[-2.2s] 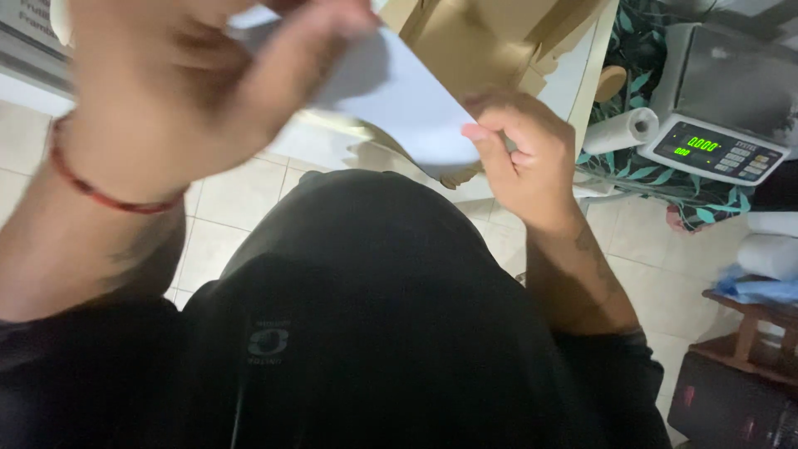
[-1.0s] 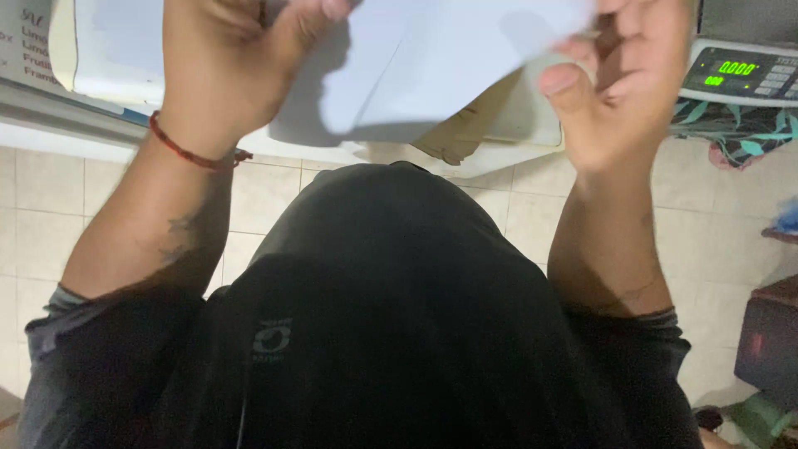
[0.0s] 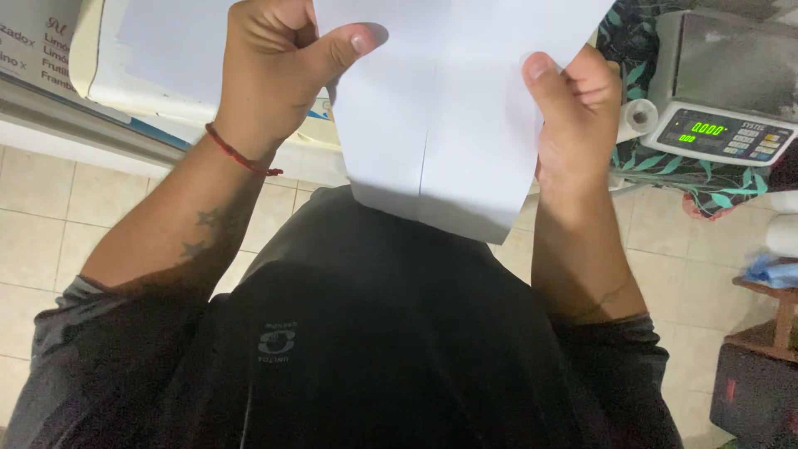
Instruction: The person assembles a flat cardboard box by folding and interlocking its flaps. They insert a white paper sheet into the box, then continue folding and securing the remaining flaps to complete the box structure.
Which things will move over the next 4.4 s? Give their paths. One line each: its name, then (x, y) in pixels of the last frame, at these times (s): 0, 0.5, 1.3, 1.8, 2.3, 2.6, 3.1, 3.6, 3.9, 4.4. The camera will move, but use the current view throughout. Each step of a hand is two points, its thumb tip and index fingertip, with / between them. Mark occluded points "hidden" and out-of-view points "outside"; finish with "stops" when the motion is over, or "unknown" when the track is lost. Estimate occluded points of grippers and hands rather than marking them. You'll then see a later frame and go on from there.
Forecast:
white paper sheet: (436, 100) (444, 126) (432, 110) (449, 99) (438, 117) (434, 116) (433, 117) (432, 128) (418, 144) (364, 116)
left hand: (377, 35)/(316, 76) (348, 43)/(365, 32) (360, 53)/(372, 41) (415, 100)/(422, 41) (401, 101)/(380, 82) (397, 93)/(386, 93) (401, 100)/(380, 101) (391, 111)/(374, 115) (407, 123)/(394, 106) (324, 78)/(330, 94)
right hand: (533, 62)/(523, 68) (544, 66)/(543, 51) (537, 90)/(521, 89) (445, 93)/(454, 88) (461, 85)/(473, 72) (456, 87)/(475, 83) (456, 94)/(466, 84) (465, 99)/(466, 106) (444, 118)/(443, 133) (522, 121)/(514, 121)

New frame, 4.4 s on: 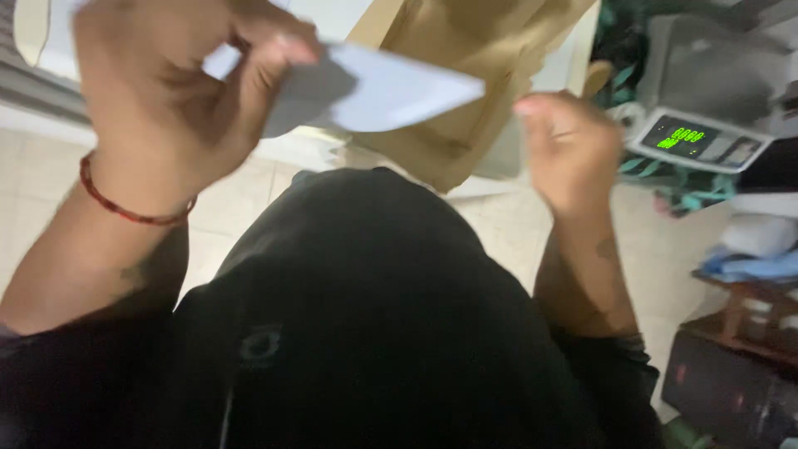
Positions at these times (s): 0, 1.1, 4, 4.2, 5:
white paper sheet: (355, 87) (463, 62) (444, 87) (444, 87) hidden
assembled cardboard box: (461, 50) (461, 50) (440, 83) (444, 77) (435, 80)
left hand: (308, 37)/(314, 57) (379, 63)/(385, 67) unknown
right hand: (531, 98)/(521, 97) (501, 113)/(504, 94) (504, 94)/(506, 65) (510, 95)/(524, 86) (481, 111)/(481, 122)

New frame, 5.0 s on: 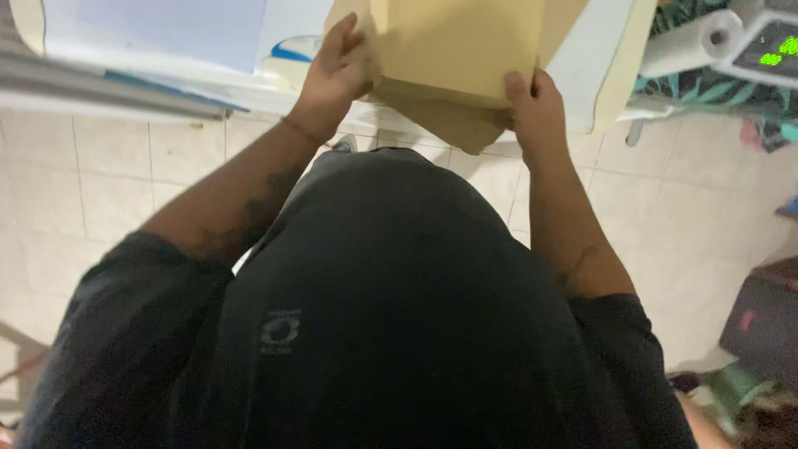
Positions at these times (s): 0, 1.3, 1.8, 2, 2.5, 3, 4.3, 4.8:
assembled cardboard box: (455, 44) (440, 48) (433, 28) outside hidden hidden hidden hidden
flat die-cut cardboard box blank: (461, 122) (461, 122) (461, 122) (461, 122) (461, 122) (461, 122) (495, 15) (502, 31)
left hand: (383, 68)/(367, 33) (367, 79)/(354, 96) (358, 80)/(359, 83) (336, 28)/(343, 41) unknown
right hand: (510, 77)/(512, 89) (477, 93)/(490, 88) (480, 107)/(480, 105) (491, 92)/(499, 85) (509, 119)/(508, 119) (521, 139)/(537, 136) (558, 126)/(570, 118) (534, 115)/(526, 96)

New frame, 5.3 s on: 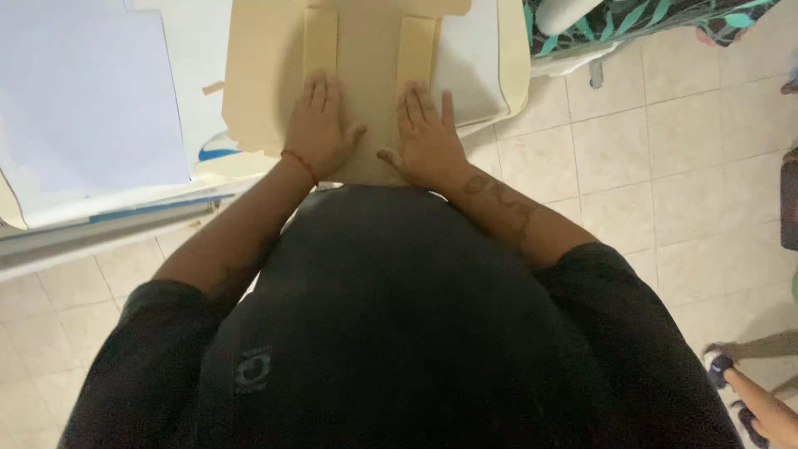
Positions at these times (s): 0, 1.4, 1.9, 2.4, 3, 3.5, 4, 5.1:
flat die-cut cardboard box blank: (370, 75) (370, 119) (381, 121) (393, 129) (398, 112) (412, 108) (414, 85) outside
left hand: (364, 125)/(330, 76) (378, 129)/(365, 80) (279, 115)/(290, 80) (401, 207)/(416, 203) (378, 155)/(390, 132) (405, 111)/(395, 66) (390, 143)/(394, 136) outside
right hand: (376, 151)/(398, 93) (381, 115)/(387, 72) (460, 141)/(461, 142) (450, 149)/(447, 133) (465, 160)/(454, 128) (468, 171)/(458, 133) (457, 157)/(455, 144) (379, 111)/(351, 90)

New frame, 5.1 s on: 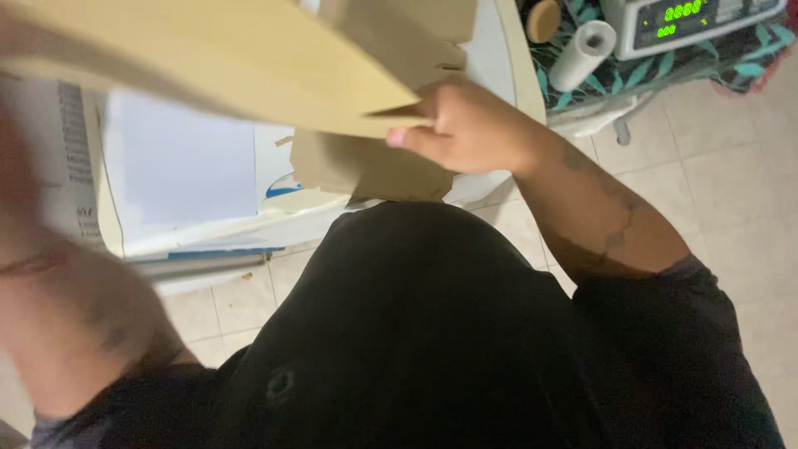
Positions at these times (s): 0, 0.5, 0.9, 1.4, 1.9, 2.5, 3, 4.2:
flat die-cut cardboard box blank: (224, 56) (352, 76) (363, 98) (366, 134) (377, 134) (379, 143) (390, 132) (369, 94)
left hand: (119, 93)/(113, 70) (395, 170)/(327, 19) (402, 196)/(348, 50) (390, 192)/(358, 134) (394, 208)/(360, 120) (383, 181)/(349, 105) (372, 167)/(363, 119) (267, 98)/(279, 57)
right hand: (394, 136)/(371, 124) (402, 167)/(389, 162) (408, 172)/(412, 127) (410, 180)/(405, 162) (425, 137)/(431, 139) (447, 153)/(441, 118) (460, 138)/(461, 119) (456, 95)/(441, 47)

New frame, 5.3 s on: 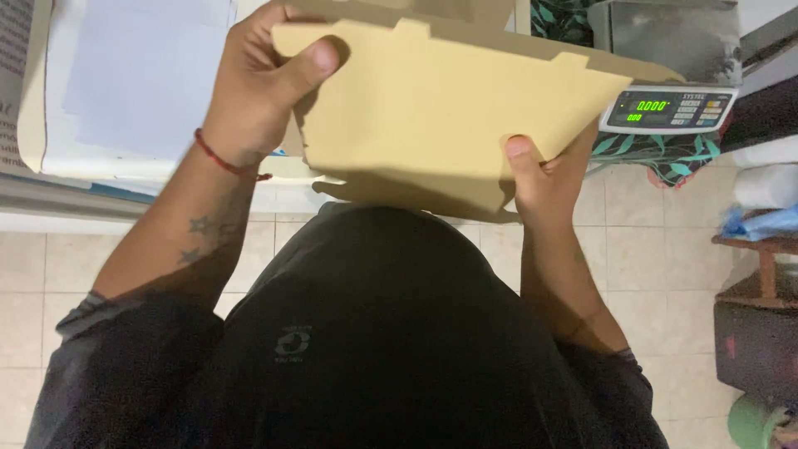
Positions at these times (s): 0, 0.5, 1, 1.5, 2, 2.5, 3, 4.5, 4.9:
flat die-cut cardboard box blank: (436, 112) (444, 98) (437, 111) (454, 115) (476, 104) (394, 33) (387, 132) (423, 151) (426, 157)
left hand: (333, 50)/(336, 28) (330, 76)/(337, 46) (310, 105)/(337, 73) (358, 120)/(372, 107) (319, 138)/(311, 78) (286, 38)/(272, 66) (264, 166)/(305, 179) (412, 202)/(416, 130) (400, 165)/(375, 141)
right hand: (517, 139)/(573, 83) (594, 128)/(602, 104) (549, 133)/(549, 103) (540, 127)/(519, 124) (682, 130)/(659, 82) (498, 137)/(470, 159) (471, 220)/(499, 137) (483, 191)/(479, 182) (491, 199)/(492, 206)

